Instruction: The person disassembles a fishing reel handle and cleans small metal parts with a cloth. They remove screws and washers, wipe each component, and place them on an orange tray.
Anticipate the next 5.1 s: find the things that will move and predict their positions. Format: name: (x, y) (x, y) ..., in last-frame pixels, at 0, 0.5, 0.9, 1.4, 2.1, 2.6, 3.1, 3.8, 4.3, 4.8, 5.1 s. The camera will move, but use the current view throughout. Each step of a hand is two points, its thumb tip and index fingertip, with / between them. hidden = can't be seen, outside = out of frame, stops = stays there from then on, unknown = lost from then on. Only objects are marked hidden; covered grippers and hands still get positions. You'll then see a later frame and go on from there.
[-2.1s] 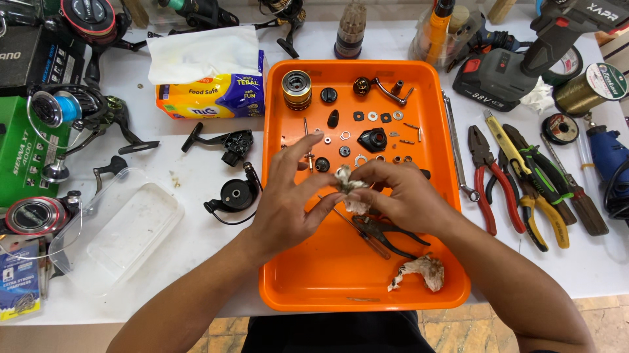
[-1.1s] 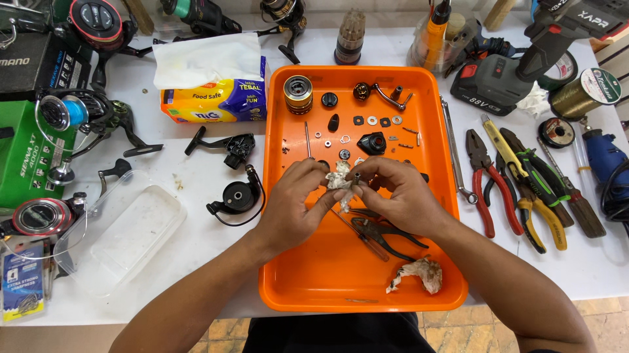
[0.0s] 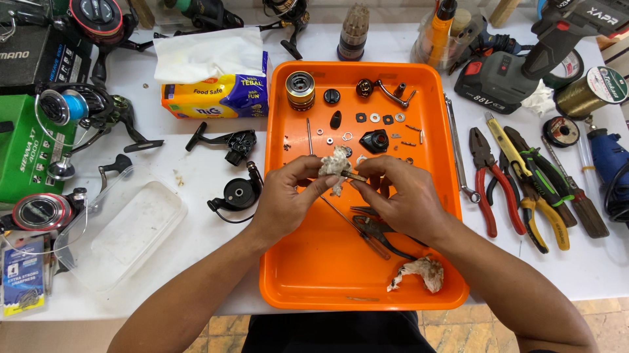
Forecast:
crumpled stained white tissue: (335, 167) (333, 166) (339, 170) (329, 167) (342, 176) (330, 167) (338, 184) (338, 194) (336, 191) (328, 184) (324, 182)
left hand: (341, 179)/(337, 168) (335, 176)/(332, 163) (334, 179)/(335, 167) (333, 176)/(328, 168) (339, 189)/(338, 182) (330, 174)/(322, 167) (344, 194)/(338, 173) (337, 192)/(335, 185) (333, 189)/(330, 182) (326, 169)/(328, 163) (324, 170)/(319, 159)
right hand: (356, 181)/(356, 168) (362, 178)/(355, 170) (356, 180)/(353, 176) (357, 174)/(356, 169) (355, 179)/(361, 177) (356, 179)/(355, 175) (354, 182)/(351, 181) (354, 192)/(353, 188) (352, 190)/(350, 183) (360, 177)/(352, 176) (366, 173)/(354, 179)

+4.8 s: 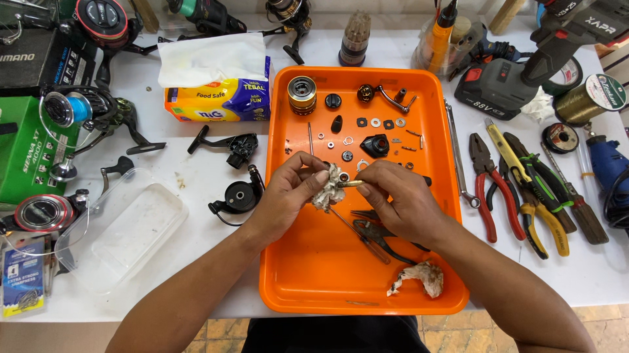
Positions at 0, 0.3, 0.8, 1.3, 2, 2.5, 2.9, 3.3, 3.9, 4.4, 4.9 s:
crumpled stained white tissue: (329, 188) (325, 186) (335, 199) (346, 196) (353, 185) (373, 164) (353, 185) (363, 191) (367, 187) (364, 184) (363, 190)
small brass pinion gear shaft: (351, 183) (355, 181) (348, 183) (349, 185) (348, 185) (347, 184) (342, 192) (347, 193) (351, 192) (348, 187) (351, 196)
left hand: (328, 173)/(329, 167) (325, 174)/(320, 163) (338, 190)/(339, 177) (337, 185)/(343, 180) (342, 186)/(341, 190) (335, 183)/(337, 184) (341, 190)/(340, 189) (344, 192)/(344, 189) (343, 190)/(345, 189) (345, 190)/(341, 181) (348, 196)/(348, 189)
right hand: (361, 181)/(353, 181) (367, 177)/(355, 183) (356, 185)/(349, 177) (358, 189)/(353, 179) (358, 196)/(362, 182) (371, 175)/(376, 159) (357, 196)/(351, 175) (361, 197)/(353, 186) (362, 195)/(355, 185) (364, 194)/(355, 178) (365, 196)/(355, 185)

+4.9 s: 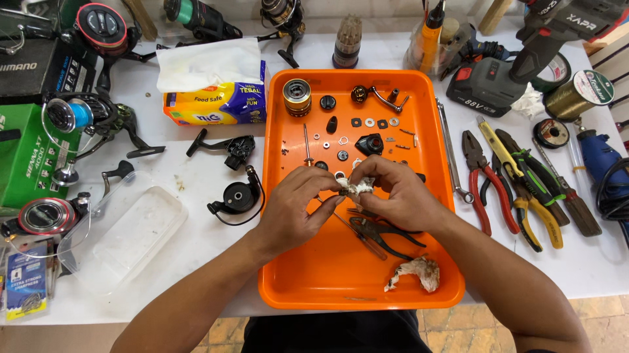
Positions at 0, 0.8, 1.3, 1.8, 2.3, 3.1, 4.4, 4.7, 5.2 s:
crumpled stained white tissue: (358, 187) (369, 171) (357, 176) (364, 177) (367, 181) (369, 185) (361, 192) (363, 185) (361, 194)
small brass pinion gear shaft: (345, 193) (341, 184) (332, 174) (331, 173) (340, 180) (341, 180) (338, 198) (337, 195) (340, 200)
left hand: (343, 193)/(342, 186) (331, 188)/(330, 182) (320, 176)/(320, 176) (319, 173)/(319, 176) (329, 181)/(326, 177) (329, 181)/(328, 177) (340, 204)/(341, 193) (340, 197)/(342, 191) (338, 193)/(343, 194)
right hand: (360, 194)/(349, 183) (367, 173)/(366, 161) (358, 178)/(351, 160) (356, 174)/(354, 178) (370, 189)/(350, 173) (349, 189)/(346, 173) (345, 194)/(337, 192) (363, 185)/(352, 176) (352, 197)/(348, 188)

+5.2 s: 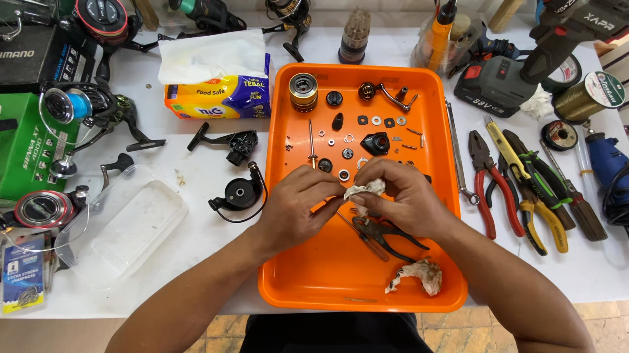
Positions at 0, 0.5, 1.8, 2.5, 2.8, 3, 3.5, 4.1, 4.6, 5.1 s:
crumpled stained white tissue: (366, 192) (369, 206) (374, 203) (370, 212) (388, 176) (371, 174) (360, 186) (350, 202) stops
left hand: (342, 192)/(348, 192) (350, 210)/(356, 209) (345, 195)/(350, 190) (352, 209)/(355, 208) (343, 193)/(345, 188) (339, 195)/(346, 192) stops
right hand: (356, 195)/(352, 186) (359, 206)/(354, 203) (364, 203)/(365, 191) (356, 205)/(354, 199) (384, 166)/(384, 159) (366, 174)/(366, 164) (354, 188)/(349, 179) (354, 209)/(342, 198) stops

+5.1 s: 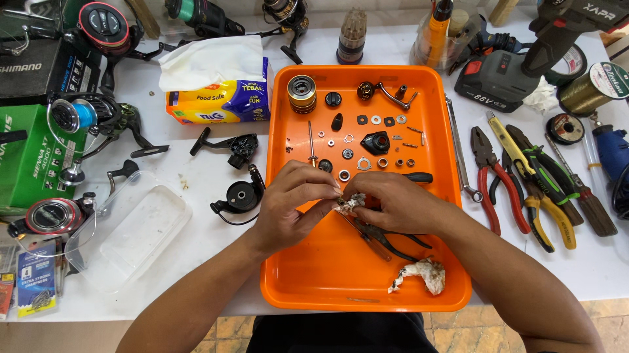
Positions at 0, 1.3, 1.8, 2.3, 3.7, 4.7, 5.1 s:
crumpled stained white tissue: (350, 203) (358, 202) (366, 192) (365, 200) (361, 197) (368, 192) (360, 205)
small brass pinion gear shaft: (340, 200) (340, 191) (350, 189) (347, 188) hidden (320, 162) (317, 208)
left hand: (338, 198)/(341, 194) (341, 197)/(341, 186) (338, 186)/(342, 195) (342, 190)/(343, 191) (345, 190)/(341, 197) (315, 168)/(320, 169) (318, 215)/(320, 211)
right hand: (352, 210)/(345, 201) (355, 206)/(350, 184) (355, 191)/(349, 185) (357, 187)/(350, 191) (355, 192)/(352, 188) (354, 191)/(356, 189) (361, 192)/(360, 184)

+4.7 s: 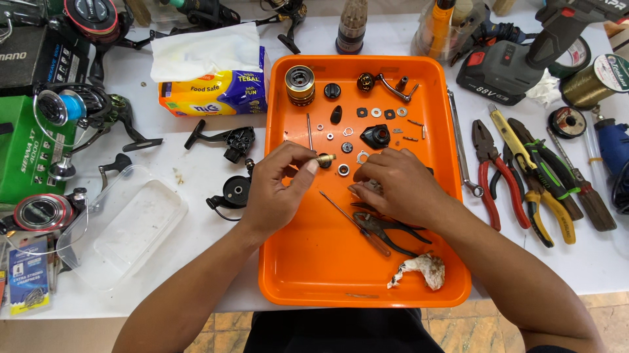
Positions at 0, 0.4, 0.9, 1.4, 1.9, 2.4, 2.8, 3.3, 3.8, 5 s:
crumpled stained white tissue: (371, 187) (363, 201) (364, 195) stops
small brass pinion gear shaft: (325, 158) (318, 204) (311, 205) (307, 196) stops
small silver ball bearing: (343, 170) (343, 170) (343, 170) (343, 172) (342, 181) (338, 179) (338, 178) (338, 179) (334, 171) (321, 159)
thin dark shim washer: hidden hidden hidden hidden hidden hidden hidden hidden (345, 179) (339, 161)
left hand: (316, 161)/(321, 163) (318, 209)/(320, 206) (310, 220)/(313, 211) (322, 203)/(321, 196) (335, 184)/(347, 178) (333, 181)/(342, 177) (332, 181)/(342, 176) (331, 180)/(342, 179) (327, 171)/(339, 168) (313, 160)/(323, 155)
right hand: (354, 185)/(357, 183) (361, 186)/(361, 177) (350, 177)/(348, 161) (347, 178)/(347, 163) (341, 183)/(340, 170) (342, 179)/(341, 174) (341, 180)/(343, 175) (341, 180)/(340, 176) (348, 174)/(350, 173) (354, 158)/(347, 158)

